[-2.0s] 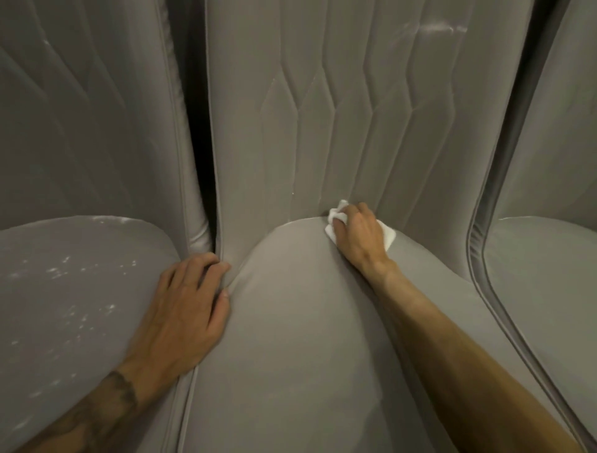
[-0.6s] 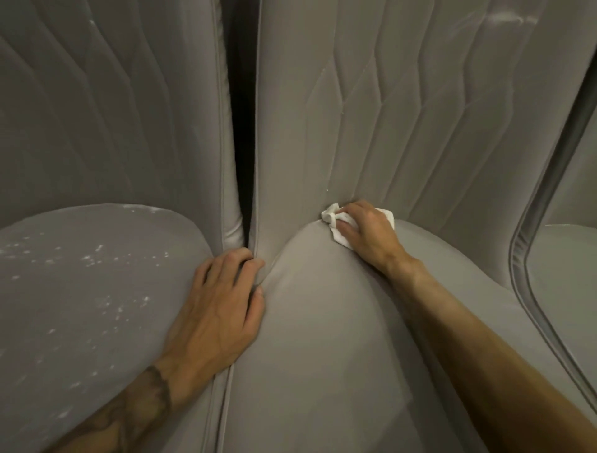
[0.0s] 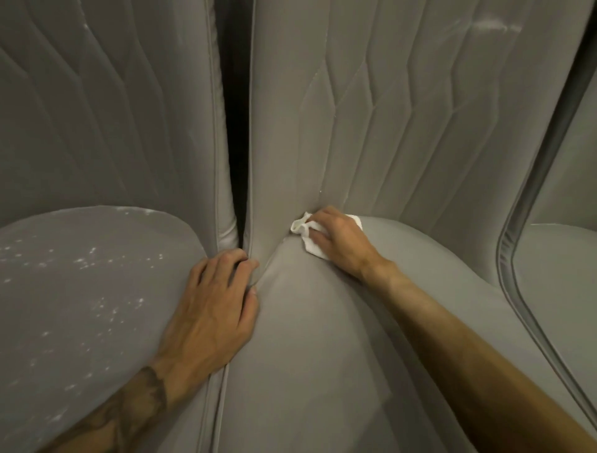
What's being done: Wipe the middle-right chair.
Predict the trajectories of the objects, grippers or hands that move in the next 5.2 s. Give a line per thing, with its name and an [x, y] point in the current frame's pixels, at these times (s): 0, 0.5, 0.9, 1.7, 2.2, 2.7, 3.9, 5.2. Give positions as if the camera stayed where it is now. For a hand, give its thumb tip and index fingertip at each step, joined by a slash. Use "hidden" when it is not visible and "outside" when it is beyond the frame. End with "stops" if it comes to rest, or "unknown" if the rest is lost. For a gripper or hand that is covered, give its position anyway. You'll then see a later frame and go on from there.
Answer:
white cleaning cloth: [323, 234] [293, 270] [294, 270] [299, 248] [312, 200] [410, 86] outside outside
left hand: [249, 291]/[252, 268] [249, 292]/[253, 270] [243, 296]/[250, 268] [256, 292]/[253, 259] [270, 168]/[263, 118] [301, 48]/outside [301, 53]/outside [298, 51]/outside
right hand: [310, 230]/[309, 228] [279, 273]/[274, 272] [280, 268]/[275, 266] [285, 239]/[281, 237] [305, 191]/[299, 179] [387, 92]/[393, 72] outside outside

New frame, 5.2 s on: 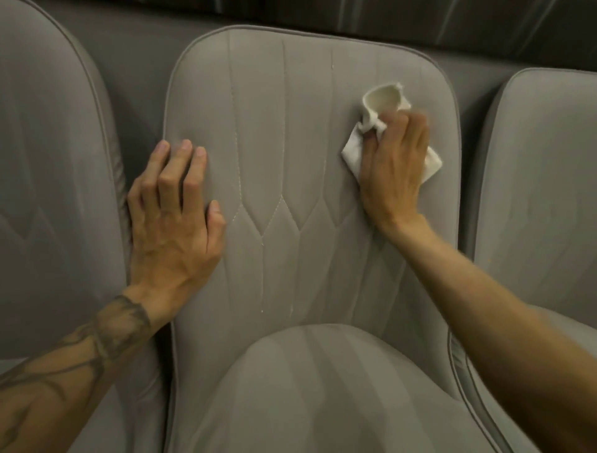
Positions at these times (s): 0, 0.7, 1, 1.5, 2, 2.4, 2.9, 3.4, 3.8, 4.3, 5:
white cleaning cloth: [389, 138] [363, 242] [354, 243] [341, 285] [358, 202] [353, 135] [324, 115] [303, 145] [290, 178] [331, 134] [263, 183]
right hand: [375, 126]/[388, 123] [343, 235]/[351, 223] [339, 239]/[348, 228] [320, 280]/[327, 272] [343, 192]/[354, 185] [336, 125]/[350, 122] [310, 105]/[320, 108] [283, 141]/[291, 136] [270, 172]/[277, 163] [321, 115]/[333, 121] [244, 179]/[253, 171]

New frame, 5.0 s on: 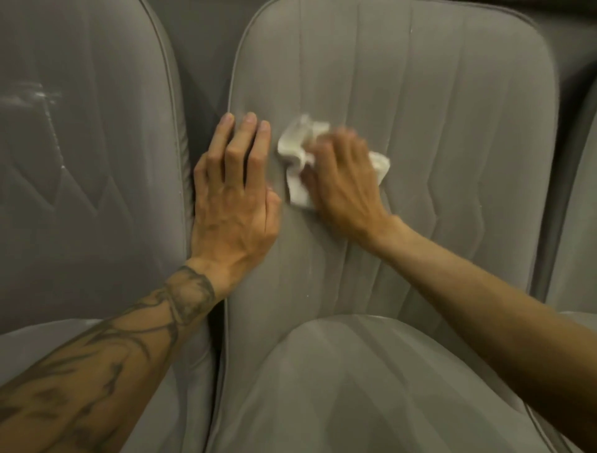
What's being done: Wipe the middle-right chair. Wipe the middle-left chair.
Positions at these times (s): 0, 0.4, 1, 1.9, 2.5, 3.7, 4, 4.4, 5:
white cleaning cloth: [324, 163] [323, 237] [367, 168] [307, 198] [267, 103] [248, 390] outside outside [137, 425]
left hand: [261, 185]/[255, 120] [261, 186]/[254, 120] [261, 183]/[255, 121] [259, 185]/[254, 124] [193, 191]/[174, 124] [168, 346]/[153, 290] [86, 439]/[102, 396] outside outside
right hand: [305, 158]/[313, 150] [304, 233]/[310, 220] [356, 155]/[365, 153] [289, 190]/[295, 195] [245, 95]/[258, 90] [235, 372]/[242, 372] [194, 448]/[209, 445] [110, 435]/[124, 417] [121, 403]/[150, 397]

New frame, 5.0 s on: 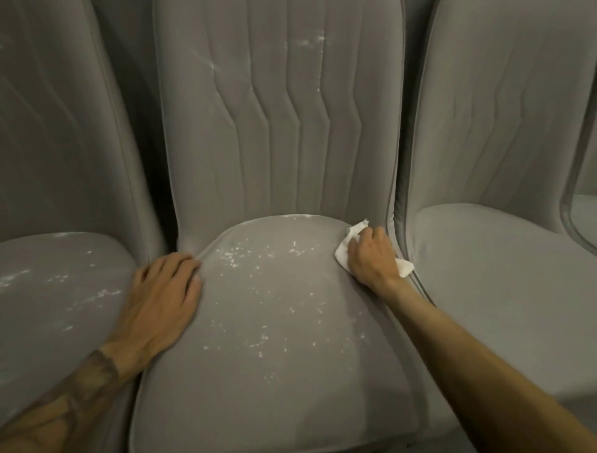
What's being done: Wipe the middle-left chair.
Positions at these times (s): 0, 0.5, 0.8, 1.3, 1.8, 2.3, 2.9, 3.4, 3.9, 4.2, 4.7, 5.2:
white cleaning cloth: [368, 251] [328, 242] [344, 239] [306, 244] [283, 251] [270, 237] [232, 262] [243, 251] [277, 265] [331, 249] [331, 268] [355, 280]
left hand: [196, 277]/[196, 273] [197, 278]/[195, 271] [198, 278]/[195, 267] [196, 278]/[195, 270] [198, 278]/[197, 269] [180, 289]/[184, 266] [174, 293]/[182, 269] stops
right hand: [360, 238]/[366, 239] [316, 232]/[324, 233] [336, 227]/[343, 226] [294, 237]/[300, 235] [269, 243]/[277, 245] [258, 225]/[267, 226] [216, 255]/[225, 258] [226, 244]/[234, 244] [261, 259]/[270, 262] [320, 238]/[327, 242] [313, 261]/[322, 266] [341, 269]/[349, 277]

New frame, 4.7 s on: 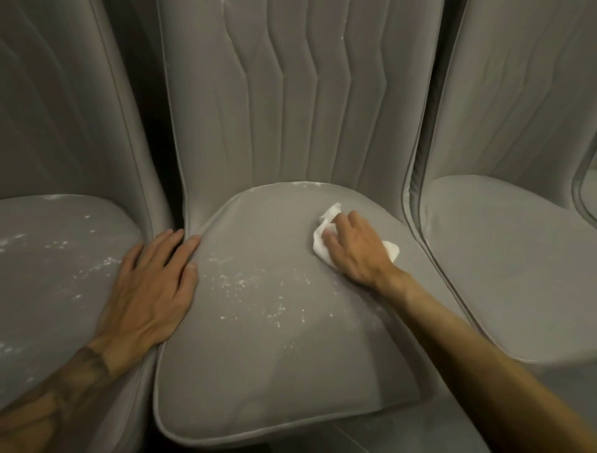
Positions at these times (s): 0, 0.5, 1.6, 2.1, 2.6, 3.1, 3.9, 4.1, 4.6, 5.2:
white cleaning cloth: [346, 239] [372, 252] [370, 297] [385, 312] [346, 320] [340, 275] [298, 252] [268, 256] [229, 258] [221, 257]
left hand: [190, 264]/[192, 238] [188, 266]/[190, 239] [188, 263]/[190, 238] [189, 265]/[191, 239] [190, 265]/[191, 239] [189, 265]/[190, 239] [187, 265]/[190, 241] [186, 264]/[188, 240] [168, 280]/[167, 262] [159, 283]/[164, 266]
right hand: [329, 232]/[336, 237] [357, 241]/[365, 248] [358, 280]/[359, 285] [385, 286]/[381, 286] [331, 301]/[334, 305] [325, 260]/[332, 263] [282, 241]/[291, 244] [251, 247]/[261, 252] [210, 251]/[222, 256] [200, 249]/[212, 253]

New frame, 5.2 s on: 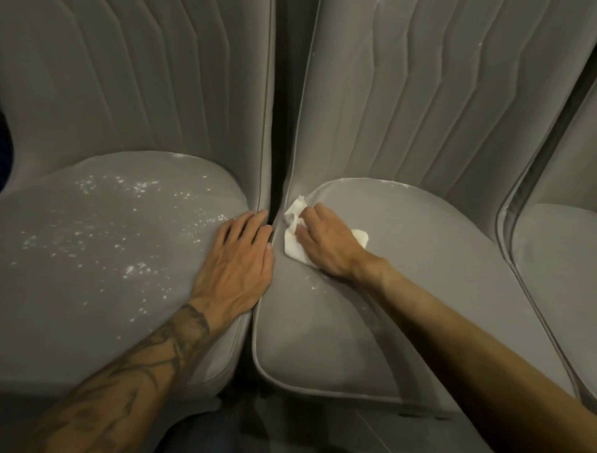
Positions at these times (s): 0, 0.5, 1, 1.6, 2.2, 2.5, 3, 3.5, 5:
white cleaning cloth: [315, 234] [316, 302] [356, 310] [361, 335] [439, 344] [404, 354] [451, 366] [418, 373] [315, 228]
left hand: [266, 245]/[266, 232] [267, 247]/[266, 233] [269, 249]/[266, 236] [270, 249]/[266, 237] [269, 250]/[263, 238] [271, 250]/[265, 239] [265, 277]/[260, 254] [256, 274]/[262, 252] [260, 271]/[262, 257]
right hand: [300, 223]/[307, 229] [297, 292]/[308, 294] [341, 294]/[346, 299] [347, 315]/[345, 324] [428, 324]/[434, 329] [386, 335]/[391, 342] [439, 349]/[440, 358] [419, 351]/[413, 357] [305, 216]/[313, 214]

